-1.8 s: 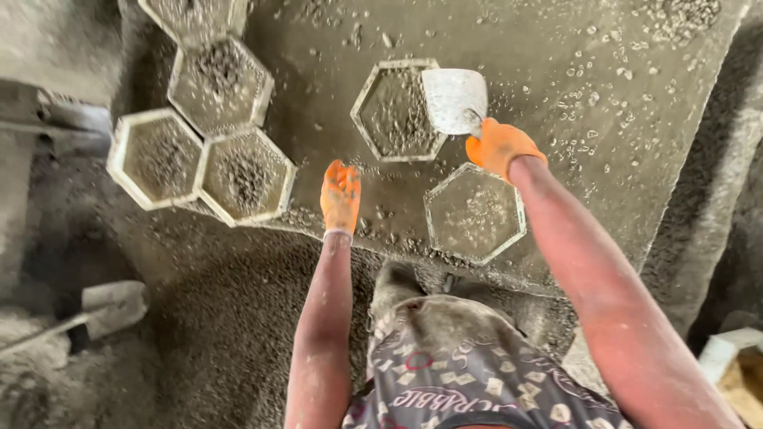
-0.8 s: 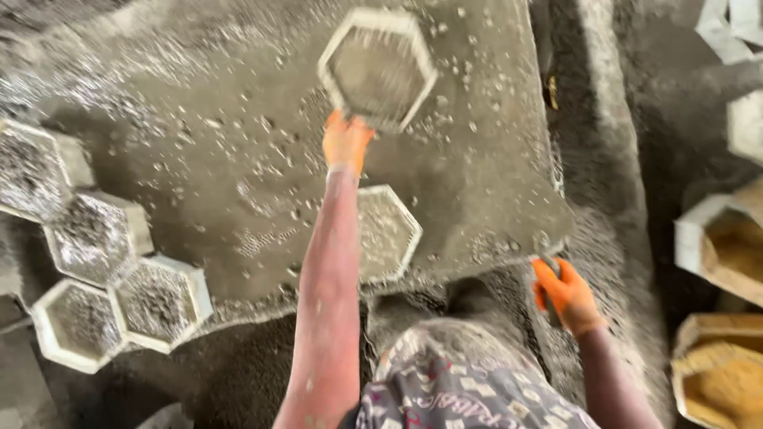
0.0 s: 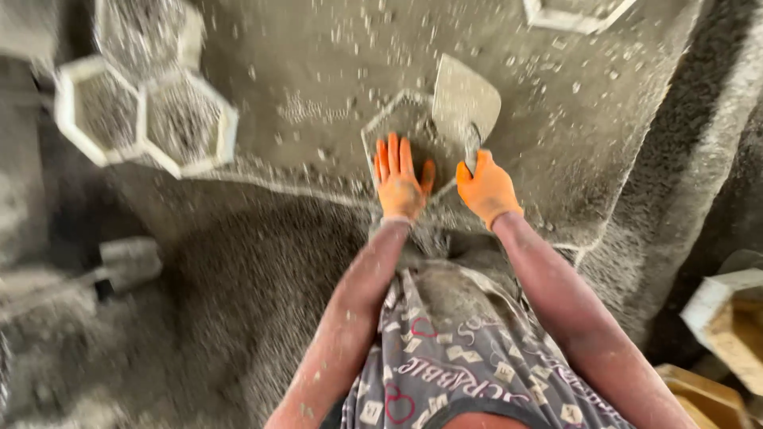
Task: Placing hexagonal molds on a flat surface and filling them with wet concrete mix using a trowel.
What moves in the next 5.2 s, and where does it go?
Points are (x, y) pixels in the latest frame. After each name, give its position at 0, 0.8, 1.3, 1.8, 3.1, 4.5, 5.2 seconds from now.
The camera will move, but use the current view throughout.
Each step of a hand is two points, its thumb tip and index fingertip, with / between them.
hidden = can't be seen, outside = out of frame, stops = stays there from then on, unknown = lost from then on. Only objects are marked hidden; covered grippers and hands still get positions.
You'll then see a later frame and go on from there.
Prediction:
metal trowel: (466, 110) (433, 155) (248, 303) (431, 138) (599, 70) outside (513, 60)
white hexagonal mold: (411, 143) (411, 143) (411, 143) (411, 143) (590, 66) (617, 1) outside
cement-stained hexagonal mold: (145, 30) (145, 30) (145, 30) (145, 30) (145, 30) (219, 89) (429, 145)
left hand: (428, 167)/(400, 139) (411, 155)/(393, 137) (270, 396)/(262, 408) (341, 222)/(331, 214) (434, 173)/(445, 168) (305, 125)/(301, 132) (444, 161)/(419, 136)
right hand: (463, 164)/(476, 159) (422, 208)/(434, 209) (314, 326)/(314, 308) (452, 184)/(465, 181) (595, 140)/(584, 138) (560, 67)/(569, 67) (505, 127)/(511, 134)

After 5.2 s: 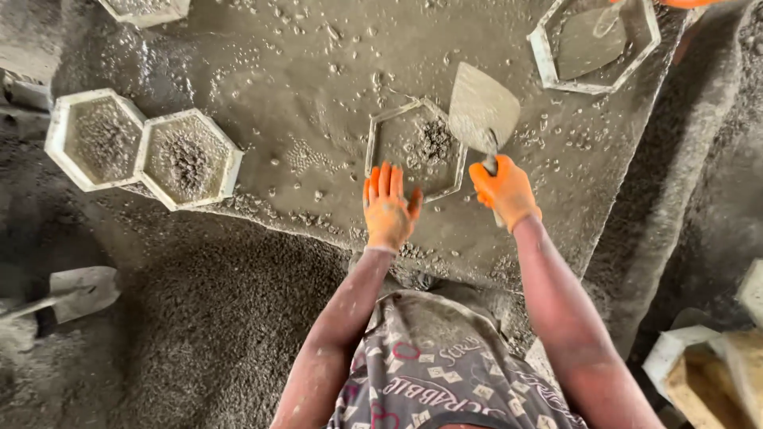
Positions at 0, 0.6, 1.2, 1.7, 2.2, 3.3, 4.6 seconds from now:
metal trowel: (483, 113) (448, 159) (299, 232) (527, 203) (463, 241) (446, 188) (414, 179)
white hexagonal mold: (188, 158) (188, 158) (188, 158) (188, 158) (188, 158) (374, 177) (414, 171)
left hand: (418, 194)/(398, 169) (441, 174)/(426, 151) (233, 350)/(227, 350) (363, 204)/(354, 186) (325, 196)/(320, 196) (384, 233)/(383, 230) (360, 212)/(359, 199)
right hand: (473, 169)/(479, 176) (438, 212)/(443, 219) (353, 279)/(363, 269) (521, 249)/(526, 262) (471, 288)/(473, 289) (450, 238)/(453, 241) (427, 217)/(433, 226)

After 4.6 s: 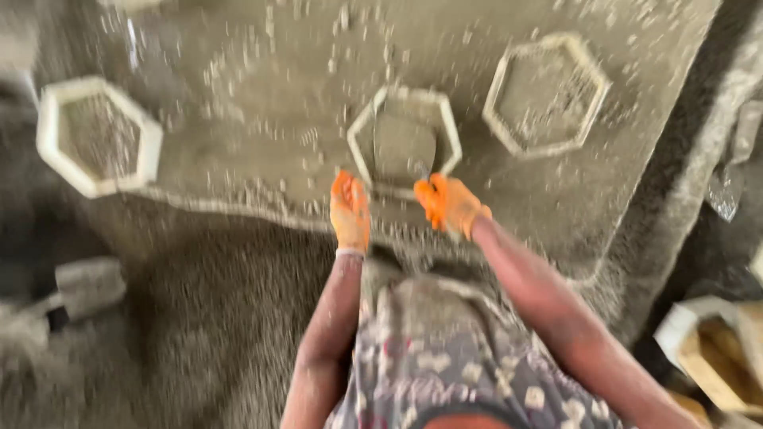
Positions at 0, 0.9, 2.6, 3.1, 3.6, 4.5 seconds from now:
metal trowel: (404, 149) (558, 221) (543, 212) hidden hidden (324, 105)
white hexagonal mold: (404, 141) (466, 105) (567, 55) stops
cream hexagonal mold: hidden outside outside outside outside (233, 170)
left hand: (348, 187)/(347, 175) (424, 146)/(428, 155) (183, 18)/(197, 31) outside outside (301, 198)/(274, 190)
right hand: (418, 189)/(425, 199) (549, 268)/(537, 271) (530, 250)/(521, 253) unknown

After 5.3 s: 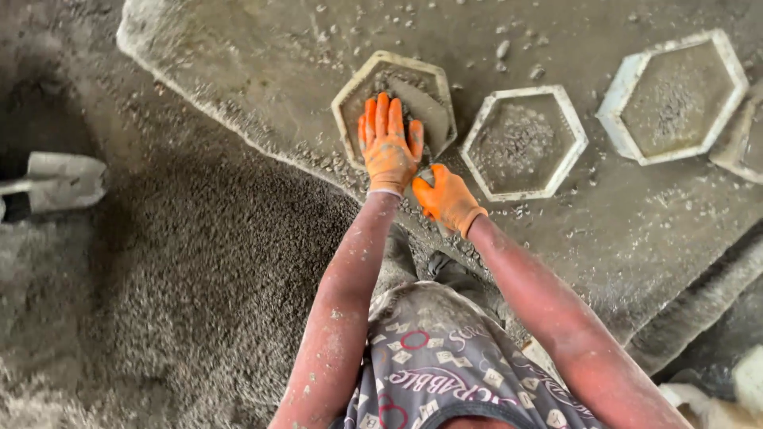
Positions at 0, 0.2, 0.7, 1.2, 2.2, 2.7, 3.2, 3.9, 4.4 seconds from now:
metal trowel: (422, 119) (428, 132) (546, 115) (548, 163) (572, 152) (623, 254) (636, 257) (643, 246) (627, 188)
white hexagonal mold: (523, 143) (523, 143) (523, 143) (523, 143) (506, 168) (554, 252) (586, 244) (626, 247) (608, 198)
cream hexagonal mold: (393, 111) (393, 111) (393, 111) (393, 111) (423, 105) (538, 156) (681, 136) (692, 127) (692, 127)
left hand: (416, 124)/(395, 101) (421, 126)/(410, 106) (448, 124)/(436, 98) (313, 127)/(310, 116) (351, 128)/(346, 111) (479, 174)/(472, 170) (655, 177)/(636, 180) (582, 215)/(572, 196) (537, 167)/(532, 161)
right hand: (416, 182)/(425, 184) (424, 191)/(429, 196) (518, 182)/(531, 180) (534, 215)/(528, 217) (556, 204)/(565, 203) (589, 283)/(592, 287) (598, 281)/(592, 285) (603, 277)/(600, 280) (589, 239)/(583, 238)

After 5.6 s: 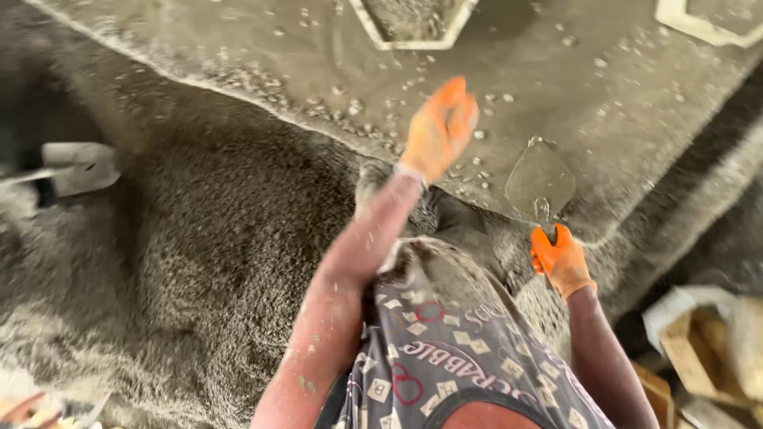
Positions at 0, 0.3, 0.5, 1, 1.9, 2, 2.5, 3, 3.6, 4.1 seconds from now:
metal trowel: (540, 185) (452, 171) (418, 159) (310, 120) (315, 106) (342, 76) (474, 4) (530, 149) (625, 156) (618, 145)
left hand: (433, 89)/(430, 89) (326, 160)/(296, 146) (267, 140)/(224, 129) (279, 111)/(253, 91) (286, 128)/(272, 104) (295, 142)/(284, 121) (300, 193)/(305, 184) (345, 172)/(355, 171) (573, 95)/(565, 82) (535, 170)/(534, 165)
right hand: (535, 231)/(537, 232) (457, 225)/(468, 219) (420, 210)/(429, 207) (322, 165)/(340, 156) (342, 166)/(350, 167) (367, 152)/(372, 148) (457, 88)/(476, 78) (503, 196)/(504, 199) (584, 201)/(579, 206) (584, 197)/(579, 202)

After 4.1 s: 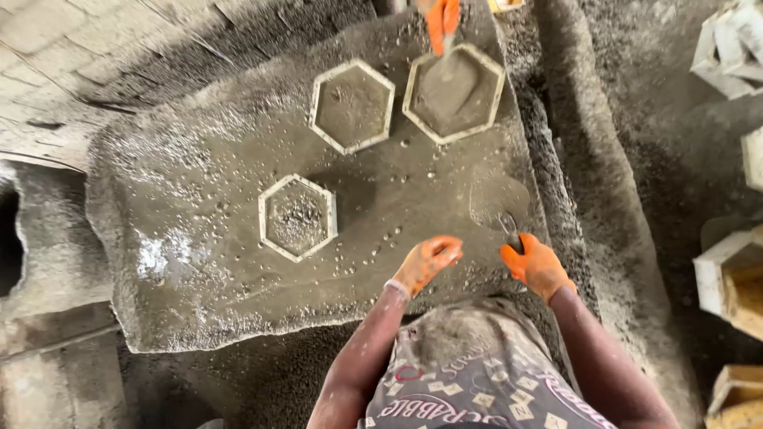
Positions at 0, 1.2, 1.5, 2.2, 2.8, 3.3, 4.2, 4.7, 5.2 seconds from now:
metal trowel: (498, 203) (473, 226) (475, 233) (470, 228) (468, 231) (467, 234) (480, 229) (510, 215) (493, 111)
left hand: (454, 252)/(458, 244) (413, 273)/(417, 271) (415, 273)/(419, 272) (401, 266)/(402, 258) (338, 239)/(343, 228) (419, 268)/(420, 265) (424, 269)/(425, 265) (438, 250)/(426, 237) (446, 128)/(421, 107)
right hand: (501, 250)/(507, 251) (479, 268)/(487, 266) (480, 272)/(488, 271) (480, 270)/(485, 269) (478, 273)/(484, 274) (476, 275)/(484, 278) (487, 270)/(494, 274) (497, 254)/(501, 255) (487, 148)/(495, 153)

